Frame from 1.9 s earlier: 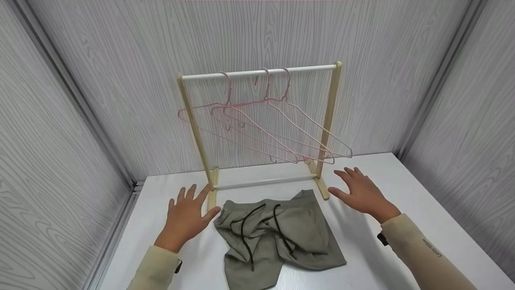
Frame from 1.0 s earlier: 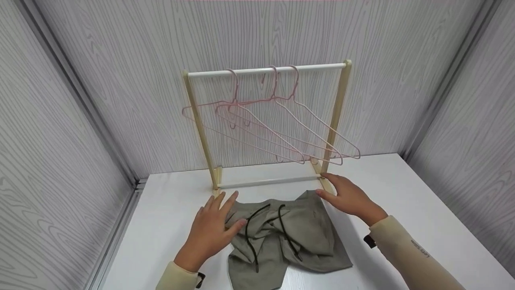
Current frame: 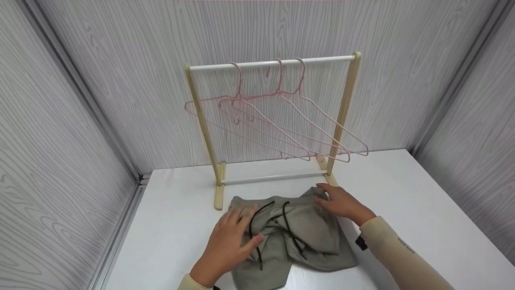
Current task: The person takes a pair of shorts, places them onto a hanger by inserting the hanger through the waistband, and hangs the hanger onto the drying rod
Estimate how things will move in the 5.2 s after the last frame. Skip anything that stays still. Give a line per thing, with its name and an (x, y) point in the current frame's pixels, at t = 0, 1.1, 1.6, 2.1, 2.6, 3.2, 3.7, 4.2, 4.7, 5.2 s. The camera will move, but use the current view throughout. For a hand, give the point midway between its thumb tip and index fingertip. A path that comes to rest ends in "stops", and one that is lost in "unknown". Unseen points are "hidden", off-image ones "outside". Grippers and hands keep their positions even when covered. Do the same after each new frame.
left hand: (256, 216) (260, 219) (259, 220) (258, 218) (255, 214) (254, 211) (252, 199) (255, 194) (255, 205) (251, 208)
right hand: (312, 188) (316, 189) (314, 189) (310, 187) (306, 185) (300, 183) (294, 181) (292, 179) (296, 178) (303, 174)

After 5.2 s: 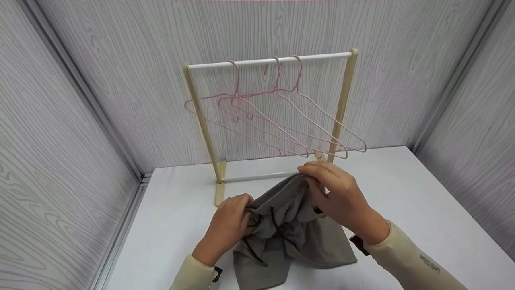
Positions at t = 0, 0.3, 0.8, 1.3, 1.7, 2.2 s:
olive-gray drawstring shorts: (288, 226) (290, 226) (292, 225) (287, 219) (285, 217) (279, 210)
left hand: (250, 205) (247, 210) (240, 216) (226, 196) (215, 181) (202, 161)
right hand: (300, 170) (307, 163) (321, 157) (336, 150) (343, 145) (350, 141)

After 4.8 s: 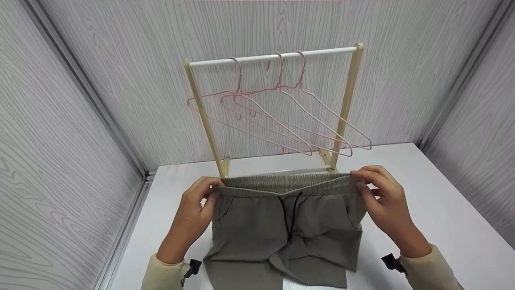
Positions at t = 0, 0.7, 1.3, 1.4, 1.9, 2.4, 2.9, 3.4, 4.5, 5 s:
olive-gray drawstring shorts: (286, 232) (285, 240) (284, 245) stops
left hand: (218, 185) (226, 194) (230, 203) (232, 203) (237, 205) stops
right hand: (350, 175) (341, 194) (339, 207) (339, 209) (335, 224) (316, 202) (306, 165) (296, 146) (281, 135) (278, 139)

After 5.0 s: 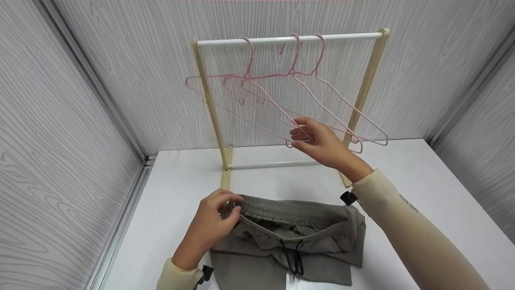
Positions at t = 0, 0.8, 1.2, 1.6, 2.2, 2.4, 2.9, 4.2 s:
pink wire hanger: (251, 96) (250, 98) (251, 98) (251, 99) (255, 94) (259, 90) (276, 90) (321, 122)
right hand: (288, 129) (283, 133) (285, 128) (287, 127) (291, 124) (295, 122) (316, 127) (375, 163)

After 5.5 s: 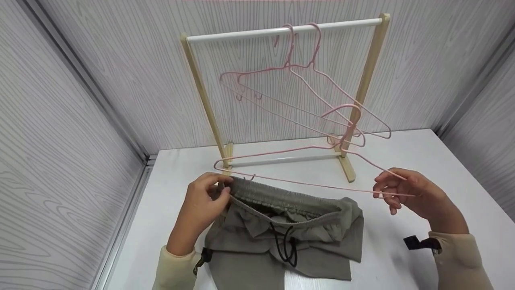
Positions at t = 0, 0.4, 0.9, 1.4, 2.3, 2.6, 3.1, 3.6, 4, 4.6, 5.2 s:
olive-gray drawstring shorts: (283, 234) (279, 232) (276, 233) (275, 233) (277, 234) (277, 233) (277, 233) (275, 233) (274, 234) (269, 235) (267, 235)
pink wire hanger: (330, 162) (333, 165) (328, 171) (317, 175) (304, 179) (300, 178) (294, 179) (289, 180) (282, 183) (269, 188) (269, 189)
left hand: (229, 181) (224, 180) (222, 178) (226, 178) (232, 179) (229, 170) (232, 172) (232, 172) (234, 173) (239, 178) (238, 178)
right hand: (386, 177) (388, 177) (383, 179) (376, 181) (363, 183) (361, 183) (355, 185) (349, 188) (343, 190) (336, 194) (343, 183)

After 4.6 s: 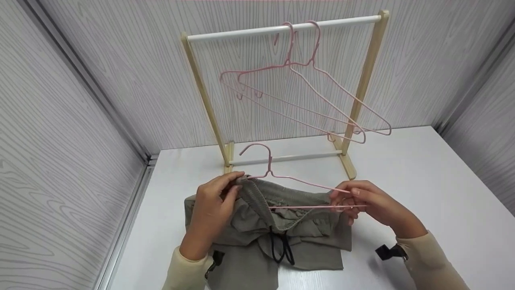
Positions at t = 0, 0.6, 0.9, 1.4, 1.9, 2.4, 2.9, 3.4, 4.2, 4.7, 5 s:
olive-gray drawstring shorts: (270, 232) (268, 231) (267, 232) (266, 231) (267, 231) (267, 230) (265, 227) (264, 225) (265, 222) stops
pink wire hanger: (270, 186) (270, 186) (267, 185) (266, 183) (264, 181) (262, 180) (258, 176) (254, 174) stops
left hand: (240, 175) (240, 176) (237, 175) (235, 174) (233, 173) (231, 172) (227, 171) (224, 169) (220, 168) (223, 169) (224, 170)
right hand: (337, 191) (344, 180) (340, 180) (322, 202) (317, 206) (323, 207) (330, 199) (337, 198) (348, 190) (357, 183) (361, 182)

